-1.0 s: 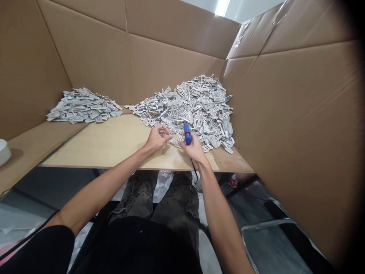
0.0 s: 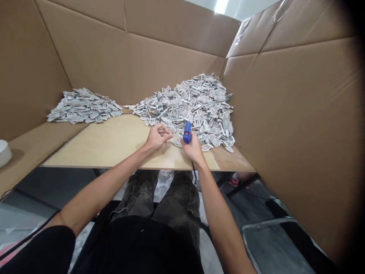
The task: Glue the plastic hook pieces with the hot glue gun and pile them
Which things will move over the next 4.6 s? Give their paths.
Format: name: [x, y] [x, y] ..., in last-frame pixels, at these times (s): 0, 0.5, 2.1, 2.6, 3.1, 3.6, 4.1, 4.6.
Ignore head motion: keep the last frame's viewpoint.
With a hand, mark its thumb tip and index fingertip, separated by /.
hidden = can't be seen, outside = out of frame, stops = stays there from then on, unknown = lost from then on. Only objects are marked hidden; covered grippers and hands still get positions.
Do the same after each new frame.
white slotted hook piece: [177, 141] [179, 135] [175, 132] [176, 133] [176, 133] [175, 132] [175, 131] [173, 129]
left hand: [175, 136]/[167, 133] [181, 137]/[176, 132] [179, 131]/[175, 129] [181, 133]/[179, 129] [182, 134]/[178, 132] [182, 136]/[175, 128] [181, 134]/[176, 127] [178, 132]/[174, 132]
right hand: [180, 139]/[182, 135] [180, 134]/[186, 135] [181, 135]/[185, 138] [181, 138]/[185, 143] unknown

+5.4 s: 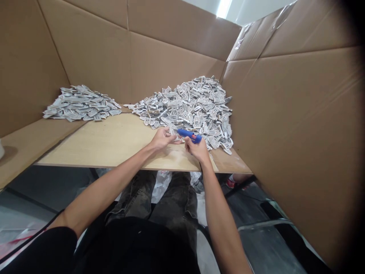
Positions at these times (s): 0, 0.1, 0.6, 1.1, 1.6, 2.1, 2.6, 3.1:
left hand: [182, 136]/[178, 133] [182, 136]/[177, 132] [182, 135]/[178, 134] [177, 132]/[172, 129] [176, 132]/[171, 136] stops
right hand: [184, 134]/[186, 145] [184, 134]/[187, 146] [181, 135]/[186, 146] [179, 133]/[184, 137] [185, 137]/[188, 145] stops

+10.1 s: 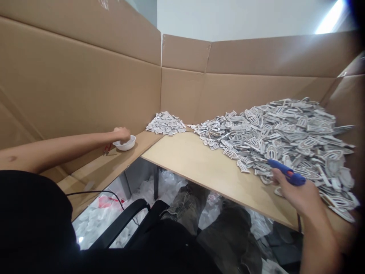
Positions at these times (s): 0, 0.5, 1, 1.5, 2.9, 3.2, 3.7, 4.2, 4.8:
blue hot glue gun: [287, 173] [290, 174] [287, 173] [282, 172] [276, 172] [258, 168] [250, 163] [250, 162] [259, 167]
white plastic bowl: hidden [133, 146] [177, 141] [213, 148] [134, 141] stops
heap of tiny white plastic bits: hidden hidden [177, 145] [213, 161] [238, 174] stops
right hand: [272, 171]/[275, 181] [273, 172]/[276, 183] [272, 171]/[273, 181] [269, 169]/[271, 182] [260, 173]/[269, 180] [249, 171]/[256, 173] [242, 167]/[247, 168] [245, 169]/[245, 168] [244, 167]/[249, 171]

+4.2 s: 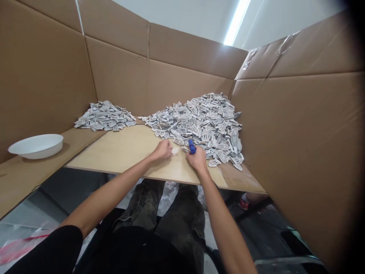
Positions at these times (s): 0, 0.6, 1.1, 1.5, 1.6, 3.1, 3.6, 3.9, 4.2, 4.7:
blue hot glue gun: [192, 146] [197, 149] [194, 148] [199, 145] [199, 145] [192, 149] [192, 148] [193, 148] [193, 148] [189, 150]
white slotted hook piece: hidden [183, 150] [180, 149] [178, 148] [177, 147] stops
left hand: [172, 149]/[171, 148] [177, 148]/[174, 151] [184, 147]/[180, 149] [185, 152]/[180, 146] [184, 150]/[180, 150] [177, 144]/[176, 146] [179, 147]/[176, 146] [178, 147]/[176, 146] [177, 143]/[175, 144] [179, 151]/[178, 144]

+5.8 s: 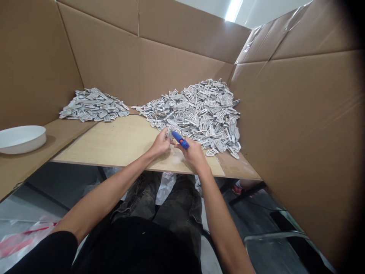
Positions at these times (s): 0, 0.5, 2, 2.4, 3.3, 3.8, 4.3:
blue hot glue gun: [180, 140] [193, 135] [190, 139] [190, 138] [189, 139] [183, 141] [201, 133]
right hand: [176, 144]/[179, 145] [186, 135]/[189, 140] [184, 140]/[190, 149] [183, 141]/[190, 150] [183, 141]/[190, 151] [176, 144]/[183, 147] [192, 134]/[195, 142]

